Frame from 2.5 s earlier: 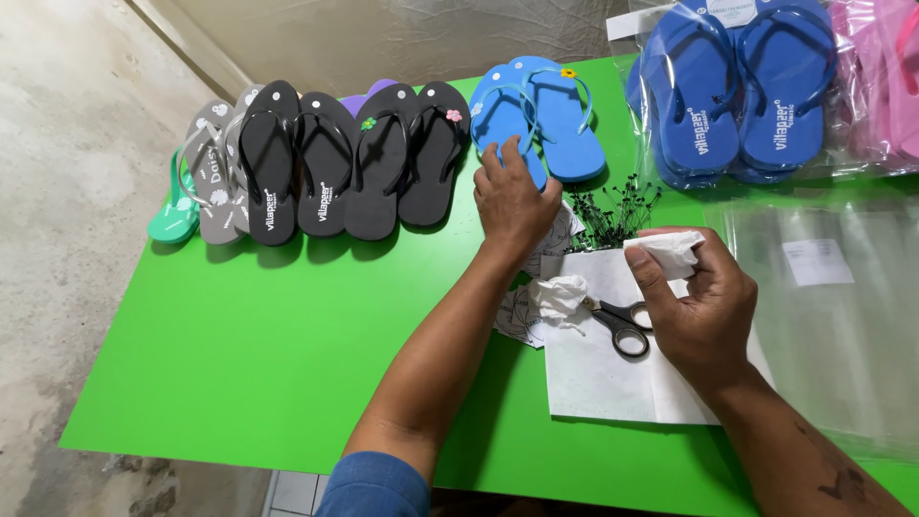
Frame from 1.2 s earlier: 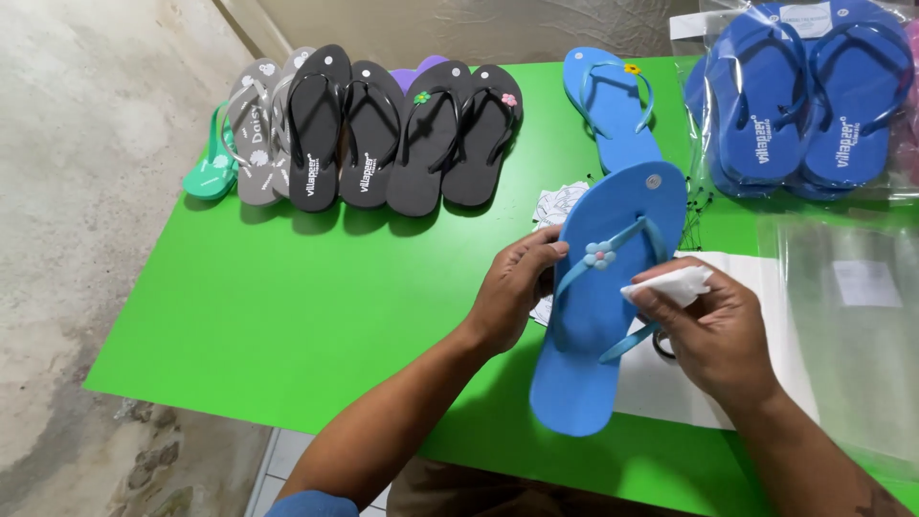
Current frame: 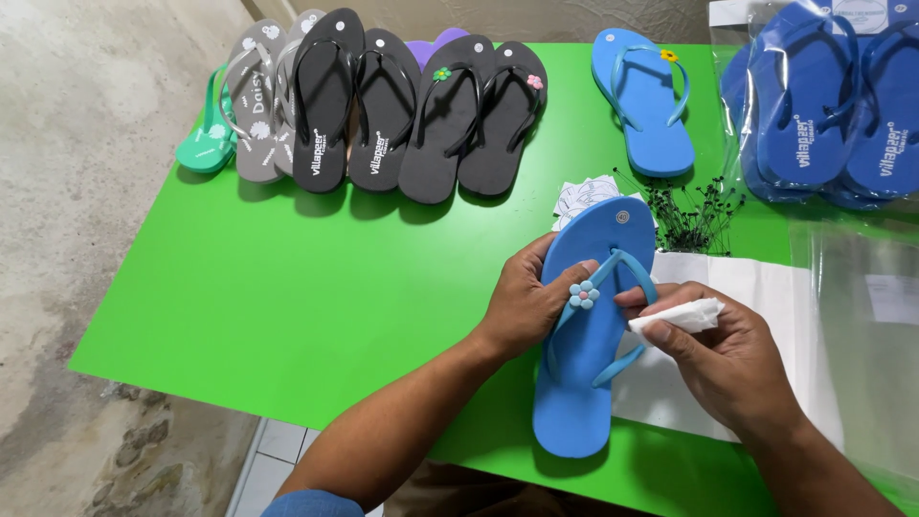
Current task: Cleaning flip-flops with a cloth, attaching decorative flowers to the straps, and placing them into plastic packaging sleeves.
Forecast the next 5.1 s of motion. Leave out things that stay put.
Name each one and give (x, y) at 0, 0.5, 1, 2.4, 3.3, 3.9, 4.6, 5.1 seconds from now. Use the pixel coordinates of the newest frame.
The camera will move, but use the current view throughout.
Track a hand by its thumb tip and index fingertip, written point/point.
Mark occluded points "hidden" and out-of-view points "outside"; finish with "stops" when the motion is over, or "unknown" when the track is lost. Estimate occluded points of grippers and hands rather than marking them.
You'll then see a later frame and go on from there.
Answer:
light blue flip-flop with pale blue flower: (589, 325) (592, 325) (573, 312) (560, 274) (570, 286) (562, 282) (553, 277) (547, 266)
crumpled white wiping cloth: (679, 316) (707, 334) (756, 270) (578, 214) (665, 138) (673, 141) (643, 159) (542, 200)
left hand: (591, 262)/(594, 245) (582, 274)/(592, 279) (532, 237)/(593, 241) (536, 229)/(576, 200) (537, 233)/(602, 231) (525, 221)/(602, 221) (511, 212)/(592, 211) (497, 205)/(555, 194)
right hand: (648, 328)/(640, 322) (695, 346)/(680, 335) (725, 260)/(715, 233) (582, 230)/(587, 211) (647, 162)/(668, 147) (645, 161)/(673, 160) (630, 172)/(657, 173) (560, 203)/(562, 205)

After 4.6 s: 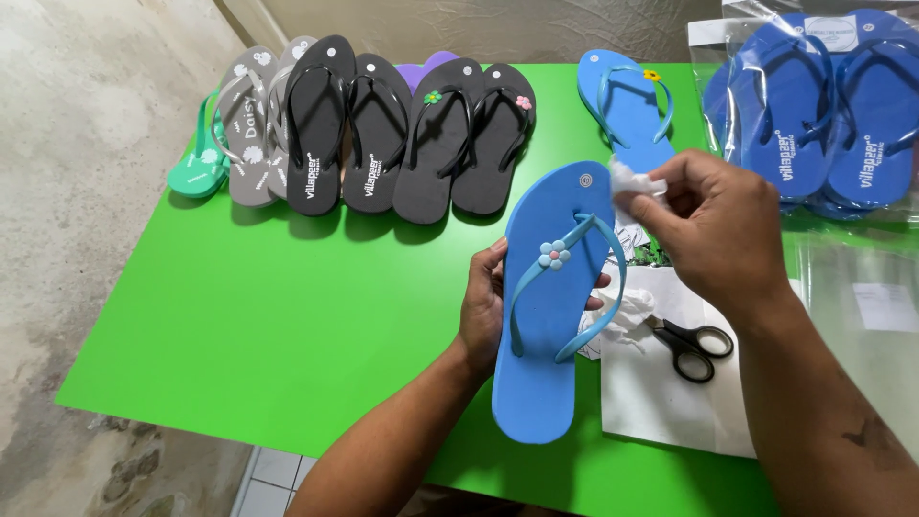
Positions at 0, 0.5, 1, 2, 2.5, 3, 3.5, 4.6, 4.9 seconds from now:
light blue flip-flop with pale blue flower: (549, 299) (541, 288) (533, 280) (512, 260) (517, 251) (497, 237) (458, 220) stops
crumpled white wiping cloth: (632, 182) (536, 226) (529, 229) (526, 252) (554, 247) (534, 335) (501, 306) (505, 303) (497, 367)
left hand: (505, 237)/(585, 233) (491, 229)/(548, 217) (485, 233)/(541, 218) (469, 228)/(519, 236) (472, 222)/(531, 213) (447, 211)/(516, 199) (403, 211)/(469, 187) (399, 204)/(470, 178) (408, 203)/(478, 187)
right hand: (620, 194)/(646, 195) (553, 228)/(556, 230) (549, 238)/(553, 241) (526, 262)/(536, 261) (541, 264)/(550, 259) (531, 343)/(537, 342) (509, 320)/(503, 307) (526, 317)/(512, 305) (510, 368)/(502, 367)

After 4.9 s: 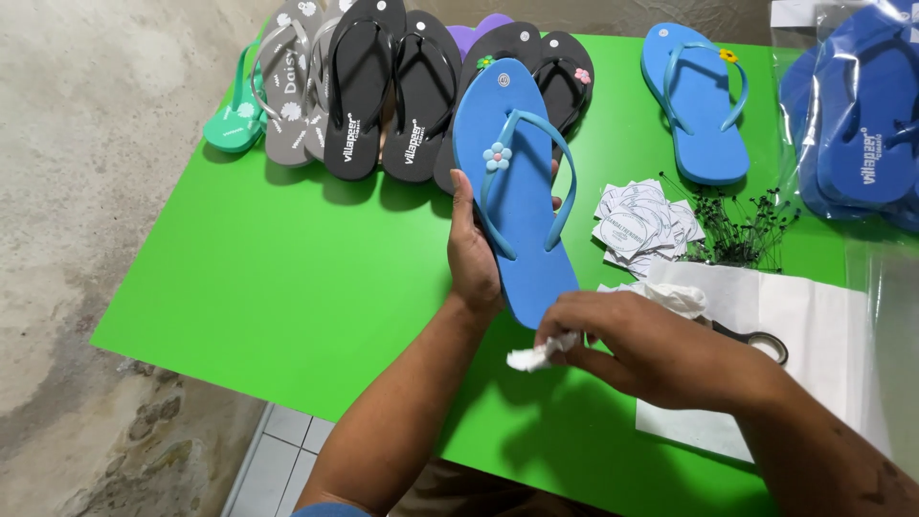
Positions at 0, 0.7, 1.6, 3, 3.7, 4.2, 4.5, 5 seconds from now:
light blue flip-flop with pale blue flower: (514, 192) (566, 226) (571, 239) (617, 282) (589, 251) (597, 254) (594, 273) (588, 297)
crumpled white wiping cloth: (540, 352) (652, 205) (610, 222) (673, 175) (761, 139) (690, 164) (657, 190) (685, 181)
left hand: (459, 172)/(533, 161) (621, 258)/(573, 186) (579, 271)/(568, 222) (620, 311)/(636, 267) (591, 226)/(597, 218) (610, 258)/(609, 228) (603, 238)/(606, 221) (583, 228)/(579, 240)
right hand: (554, 354)/(545, 352) (640, 222)/(646, 213) (596, 223)/(613, 225) (664, 176)/(683, 180) (741, 135)/(761, 132) (689, 173)/(695, 167) (658, 197)/(658, 193) (684, 200)/(675, 180)

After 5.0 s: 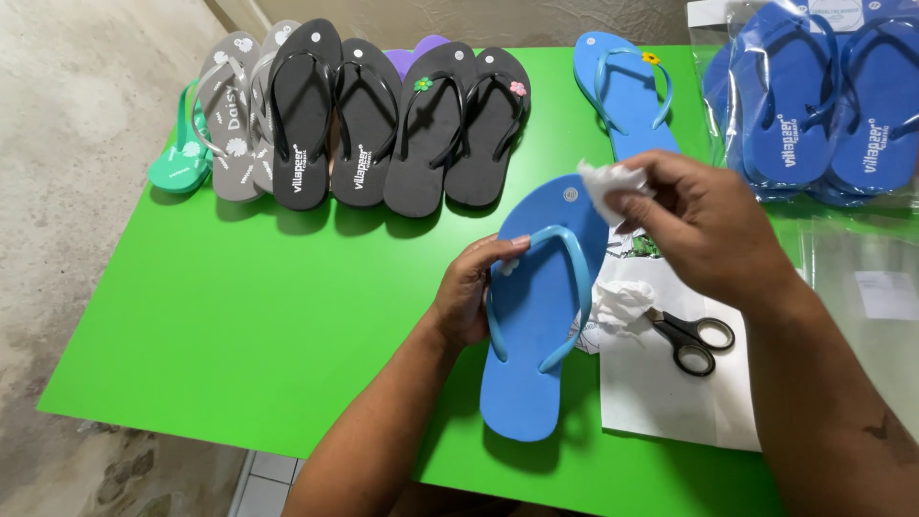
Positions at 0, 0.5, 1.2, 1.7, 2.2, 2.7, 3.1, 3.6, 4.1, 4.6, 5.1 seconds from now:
light blue flip-flop with pale blue flower: (538, 304) (535, 317) (485, 259) (443, 237) (500, 263) (510, 269) (500, 273) (483, 292) (437, 309) stops
crumpled white wiping cloth: (612, 185) (611, 182) (537, 240) (540, 262) (582, 217) (536, 241) (537, 267) (598, 232) (680, 262) (681, 270) (686, 259)
left hand: (526, 238)/(524, 250) (535, 243)/(546, 244) (434, 196)/(459, 190) (379, 192)/(399, 180) (461, 206)/(471, 211) (482, 211)/(478, 239) (485, 210)/(497, 204) (471, 218)/(470, 179) (426, 231)/(422, 200) (506, 194)/(503, 166) (690, 122)/(589, 113)
right hand: (613, 204)/(603, 185) (615, 196)/(604, 184) (528, 254)/(532, 246) (540, 280)/(539, 273) (577, 240)/(577, 221) (538, 252)/(537, 239) (545, 278)/(540, 265) (599, 250)/(603, 231) (679, 276)/(682, 255) (687, 291)/(687, 267) (706, 276)/(700, 263)

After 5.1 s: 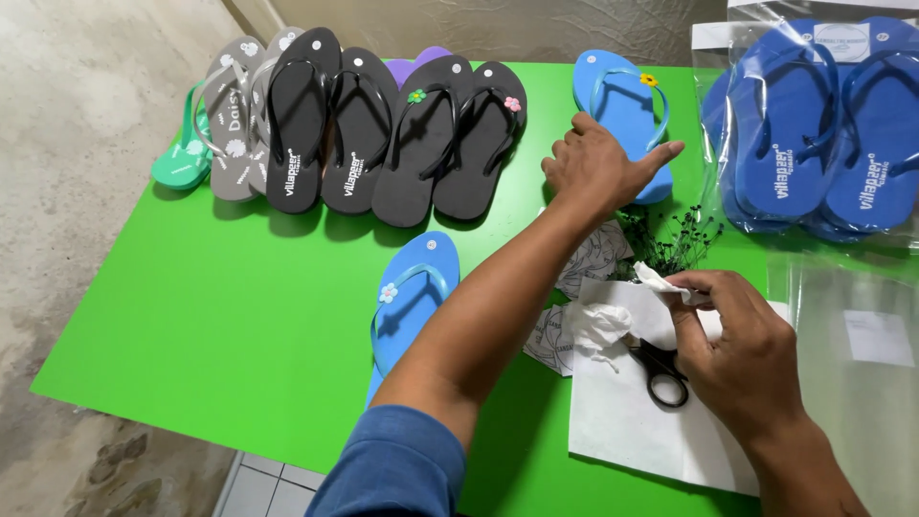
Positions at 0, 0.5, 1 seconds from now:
light blue flip-flop with yellow flower: (625, 121) (656, 95) (641, 170)
crumpled white wiping cloth: (663, 283) (677, 277) (747, 255)
left hand: (679, 144)/(583, 129) (657, 120)/(624, 120) (628, 226)/(597, 216)
right hand: (683, 301)/(676, 288) (694, 290)/(690, 277) (728, 264)/(755, 253)

